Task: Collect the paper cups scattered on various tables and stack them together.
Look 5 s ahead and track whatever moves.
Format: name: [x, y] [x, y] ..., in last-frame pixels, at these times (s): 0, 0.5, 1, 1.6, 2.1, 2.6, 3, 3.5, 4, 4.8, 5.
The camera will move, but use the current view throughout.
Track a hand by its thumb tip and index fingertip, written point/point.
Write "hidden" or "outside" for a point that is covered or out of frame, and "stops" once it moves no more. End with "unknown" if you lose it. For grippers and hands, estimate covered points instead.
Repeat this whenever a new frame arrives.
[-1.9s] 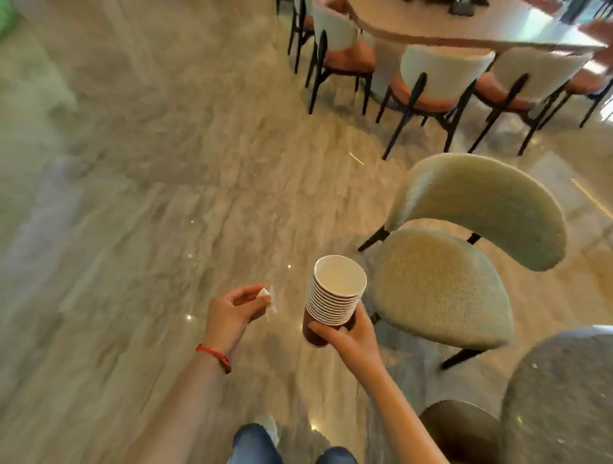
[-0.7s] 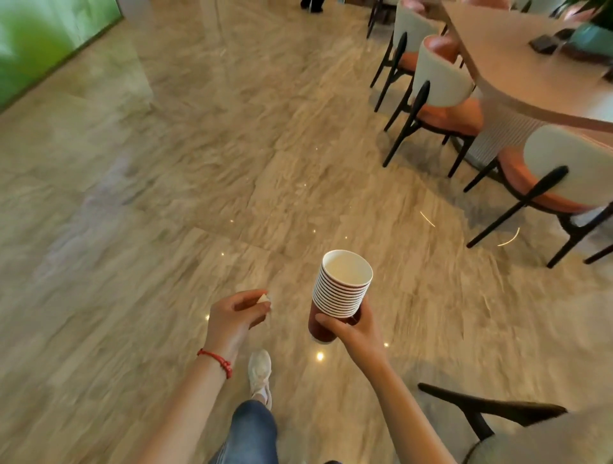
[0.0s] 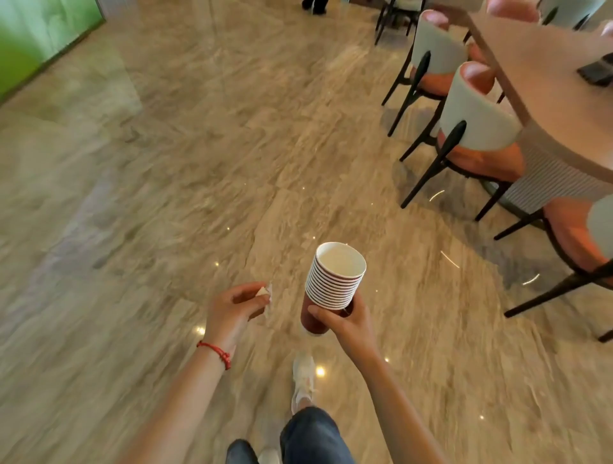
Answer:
stack of red paper cups: [332, 287] [337, 148] [308, 81] [299, 31] [280, 6] outside outside outside outside outside outside
crumpled white paper ball: [264, 293] [288, 153] [275, 84] [272, 33] [256, 7] outside outside outside outside outside outside
left hand: [269, 297]/[266, 281] [290, 154]/[288, 144] [276, 84]/[274, 79] [273, 33]/[272, 28] [257, 6]/[255, 4] outside outside outside outside outside outside
right hand: [310, 311]/[327, 286] [323, 162]/[334, 150] [297, 88]/[306, 84] [291, 36]/[299, 33] [273, 10]/[279, 8] outside outside outside outside outside outside

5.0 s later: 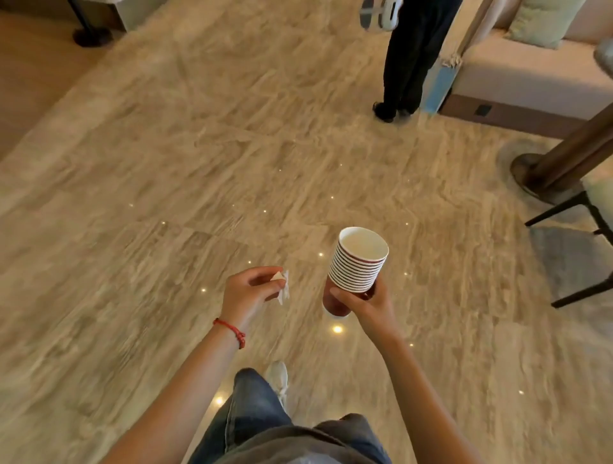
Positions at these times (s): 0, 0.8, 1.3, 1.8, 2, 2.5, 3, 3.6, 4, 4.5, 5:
stack of red paper cups: [354, 272] [364, 122] [357, 57] [364, 13] outside outside outside outside outside outside outside
crumpled white paper ball: [282, 283] [322, 117] [326, 51] [336, 8] outside outside outside outside outside outside outside
left hand: [284, 282]/[281, 268] [324, 117]/[323, 110] [327, 51]/[327, 44] [338, 7]/[338, 4] outside outside outside outside outside outside outside
right hand: [333, 291]/[347, 270] [351, 128]/[363, 123] [347, 63]/[355, 60] [353, 15]/[363, 16] [363, 1]/[371, 1] outside outside outside outside outside outside

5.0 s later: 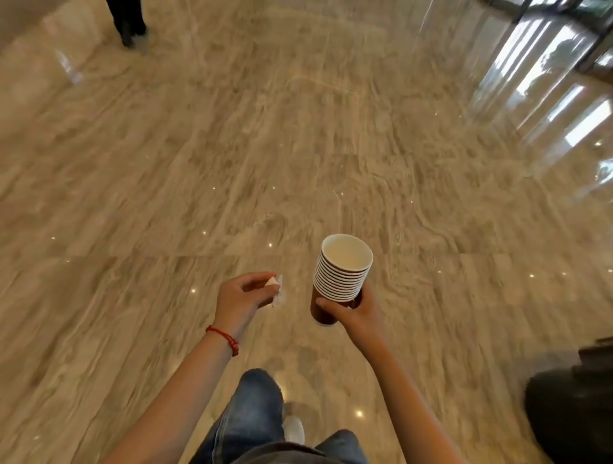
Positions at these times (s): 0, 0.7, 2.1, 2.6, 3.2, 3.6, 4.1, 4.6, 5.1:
stack of red paper cups: [340, 279] [325, 107] outside outside outside outside outside outside outside
crumpled white paper ball: [274, 286] [290, 106] outside outside outside outside outside outside outside
left hand: [279, 287]/[275, 272] [292, 107]/[291, 100] outside outside outside outside outside outside outside
right hand: [317, 301]/[338, 272] [311, 114]/[325, 108] outside outside outside outside outside outside outside

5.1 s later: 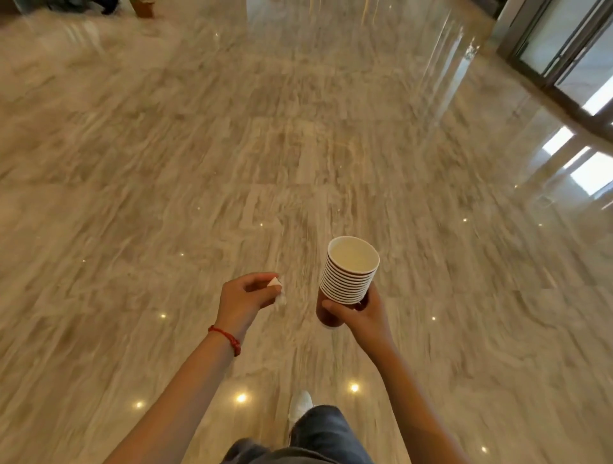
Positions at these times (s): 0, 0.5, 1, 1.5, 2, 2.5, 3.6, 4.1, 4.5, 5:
stack of red paper cups: [346, 281] [339, 149] [338, 81] [340, 37] [335, 9] outside outside outside outside outside
crumpled white paper ball: [276, 286] [296, 150] [302, 77] [315, 35] [317, 6] outside outside outside outside outside
left hand: [281, 287]/[278, 272] [299, 152]/[297, 144] [304, 80]/[303, 73] [317, 36]/[316, 32] [318, 7]/[318, 3] outside outside outside outside outside
right hand: [324, 304]/[346, 274] [325, 160]/[337, 149] [327, 88]/[336, 82] [333, 42]/[340, 39] [329, 12]/[335, 11] outside outside outside outside outside

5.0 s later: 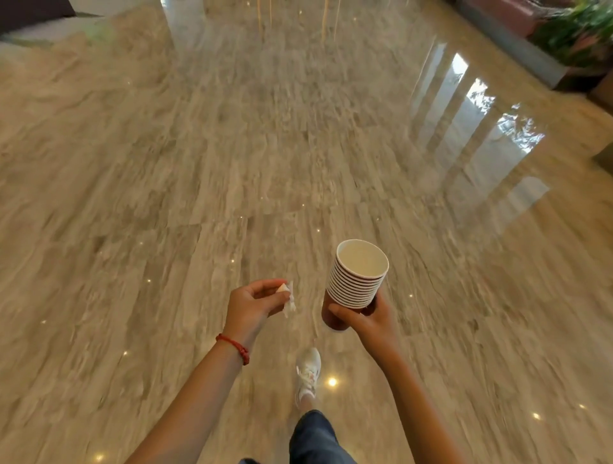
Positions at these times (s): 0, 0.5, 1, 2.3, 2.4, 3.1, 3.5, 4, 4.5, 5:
stack of red paper cups: [353, 284] [358, 144] [350, 71] [378, 10] [382, 7] [431, 6] [461, 11] [507, 5] [558, 4] [603, 3]
crumpled white paper ball: [286, 295] [314, 149] [318, 71] [359, 7] [363, 4] outside [449, 4] outside outside outside
left hand: [289, 295]/[287, 281] [316, 148]/[314, 142] [319, 70]/[318, 67] [361, 6]/[361, 5] [364, 3]/[364, 3] [418, 0]/outside [450, 4]/[452, 3] outside outside outside
right hand: [330, 307]/[349, 278] [342, 157]/[355, 142] [338, 79]/[348, 72] [369, 14]/[377, 10] [372, 11]/[381, 7] [421, 9]/[431, 7] [450, 14]/[461, 11] [495, 5]/[506, 7] [546, 6]/[556, 5] [591, 5]/[603, 3]

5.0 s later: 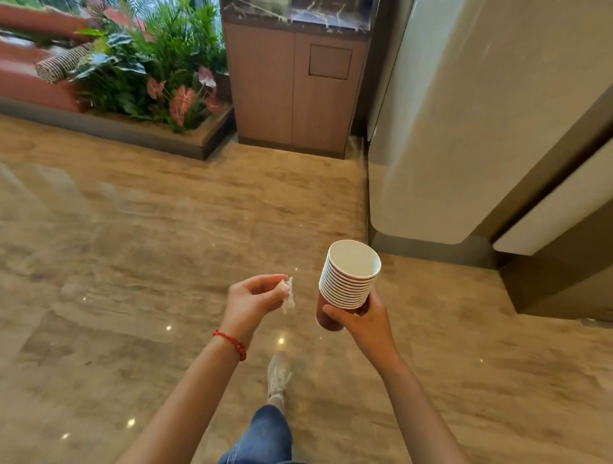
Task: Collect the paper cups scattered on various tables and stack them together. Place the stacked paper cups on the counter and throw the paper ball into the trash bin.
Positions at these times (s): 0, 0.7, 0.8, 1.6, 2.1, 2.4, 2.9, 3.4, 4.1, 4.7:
stack of red paper cups: [347, 285] [338, 121] [341, 107] [341, 42] [344, 23] [352, 9] [357, 6] [361, 4] [369, 8] [369, 6]
crumpled white paper ball: [286, 294] [302, 119] [307, 107] [316, 42] [322, 23] [331, 12] [338, 8] [343, 10] stops
left hand: [289, 289]/[289, 277] [303, 117]/[303, 111] [309, 105]/[308, 99] [316, 41]/[316, 37] [323, 22]/[323, 18] [332, 9]/[331, 8] [339, 6]/[339, 4] [344, 8]/[345, 7] stops
right hand: [324, 309]/[343, 284] [325, 134]/[336, 121] [328, 119]/[338, 108] [330, 50]/[340, 41] [335, 29]/[344, 23] [343, 15]/[351, 10] [347, 12]/[356, 5] [350, 9]/[361, 6] [358, 13]/[369, 12] [359, 11]/[370, 10]

